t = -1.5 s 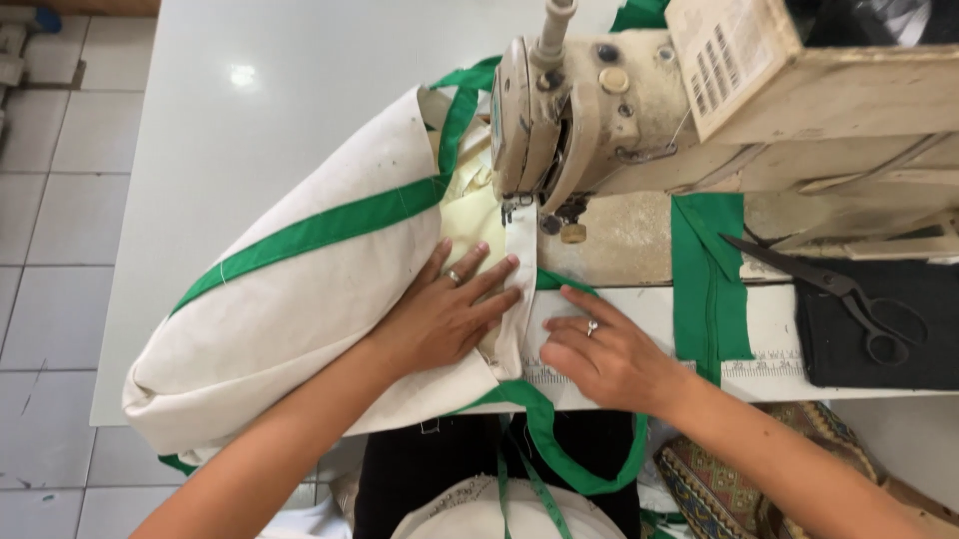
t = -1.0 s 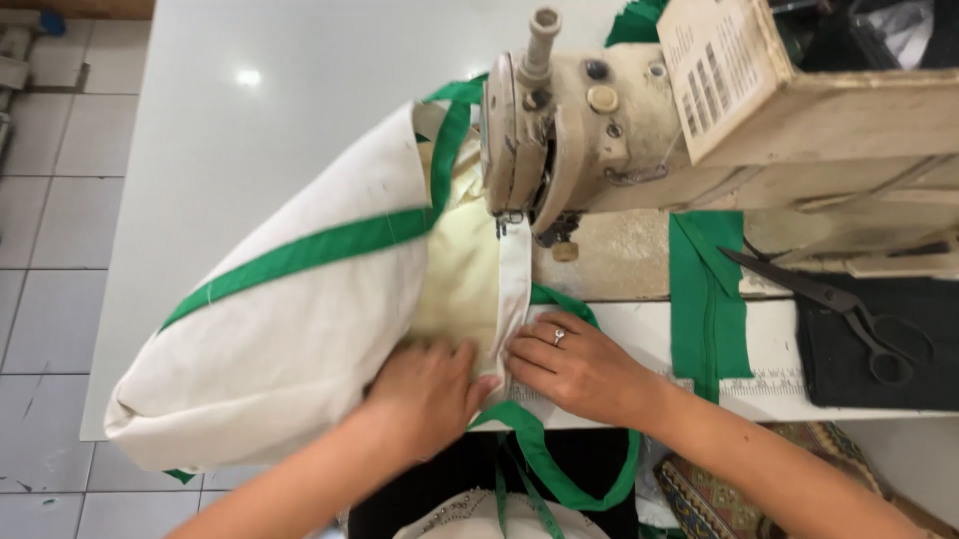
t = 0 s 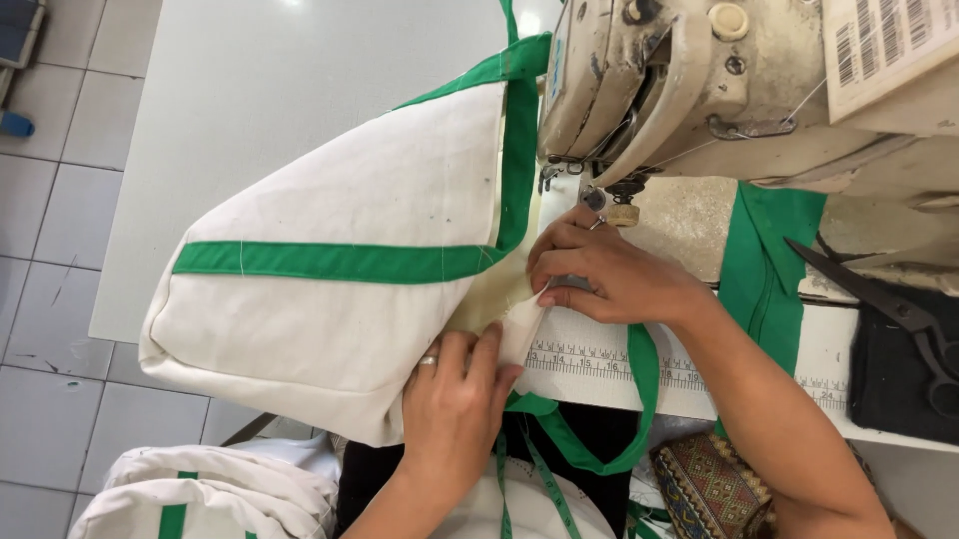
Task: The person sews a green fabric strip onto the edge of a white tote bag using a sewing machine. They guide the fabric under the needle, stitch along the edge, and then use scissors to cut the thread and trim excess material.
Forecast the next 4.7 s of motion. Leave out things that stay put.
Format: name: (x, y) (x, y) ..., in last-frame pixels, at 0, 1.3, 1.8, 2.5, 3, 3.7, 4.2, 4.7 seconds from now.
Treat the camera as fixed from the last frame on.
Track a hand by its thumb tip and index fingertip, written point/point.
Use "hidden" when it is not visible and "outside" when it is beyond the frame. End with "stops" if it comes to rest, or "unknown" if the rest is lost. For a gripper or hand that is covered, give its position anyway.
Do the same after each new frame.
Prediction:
white tote bag with green straps: (360, 277) (372, 268) (368, 267) (374, 267) (370, 274) (374, 275) (376, 268) (382, 265)
black metal scissors: (904, 311) (894, 310) (873, 337) (639, 350) (842, 361) (747, 412) (575, 433) (576, 438)
left hand: (516, 364)/(494, 334) (514, 356)/(491, 338) (481, 339)/(463, 364) (484, 363)/(470, 376) (492, 491)/(481, 489) (502, 441)/(420, 420) (447, 445)/(427, 428) (449, 435)/(429, 405)
right hand: (540, 300)/(538, 296) (834, 334)/(845, 285) (835, 343)/(832, 315) (554, 351)/(580, 343) (769, 345)/(805, 326) (671, 395)/(698, 377) (522, 435)/(548, 400) (526, 436)/(554, 400)

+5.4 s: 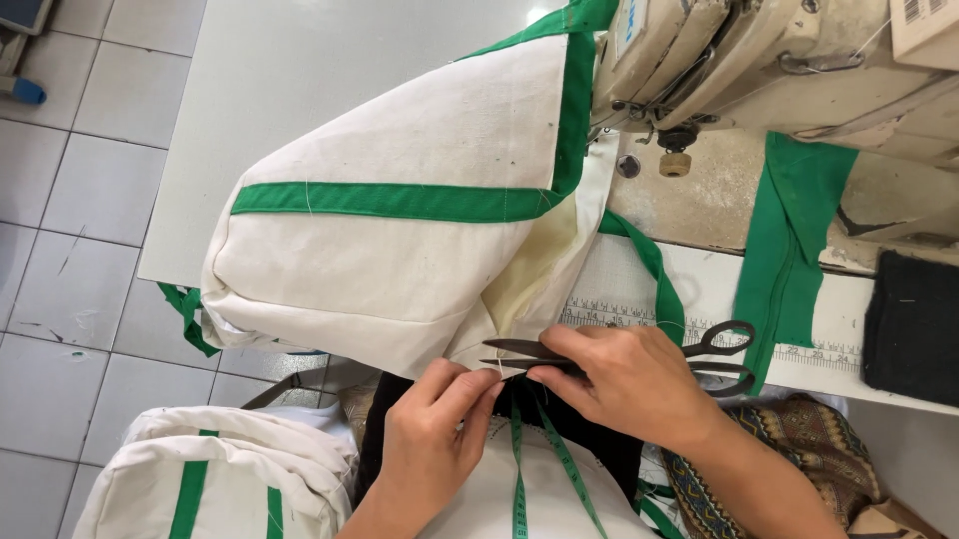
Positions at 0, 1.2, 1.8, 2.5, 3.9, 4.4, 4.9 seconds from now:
black metal scissors: (599, 356) (956, 292) stops
left hand: (492, 385)/(495, 378) (550, 309)/(556, 318) (548, 330)/(528, 294) (556, 321)/(544, 291) (519, 345)/(540, 304) (577, 306)/(532, 266) (558, 262)/(576, 255)
right hand: (535, 373)/(555, 350) (642, 271)/(638, 265) (575, 248)/(572, 244) (589, 249)/(582, 252) (586, 315)/(556, 288) (600, 325)/(572, 304) (594, 325)/(577, 312)

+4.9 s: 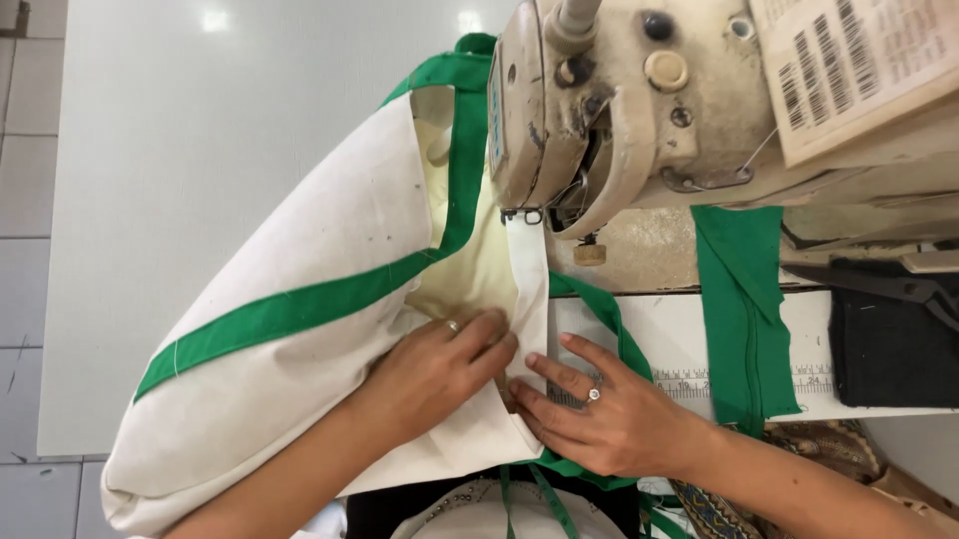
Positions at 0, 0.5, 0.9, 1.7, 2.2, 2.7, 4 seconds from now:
green fabric strip: (743, 314) (743, 314) (743, 314) (743, 314) (743, 314) (759, 335) (534, 496)
left hand: (494, 354)/(510, 345) (536, 386)/(526, 378) (506, 359)/(528, 333) (526, 366)/(533, 311) (522, 377)/(524, 297) (547, 384)/(541, 307) (366, 498)/(389, 516)
right hand: (538, 429)/(521, 411) (537, 443)/(526, 428) (542, 428)/(530, 420) (557, 353)/(534, 311) (525, 331)/(521, 231) (755, 305)/(766, 277) (732, 360)/(677, 333)

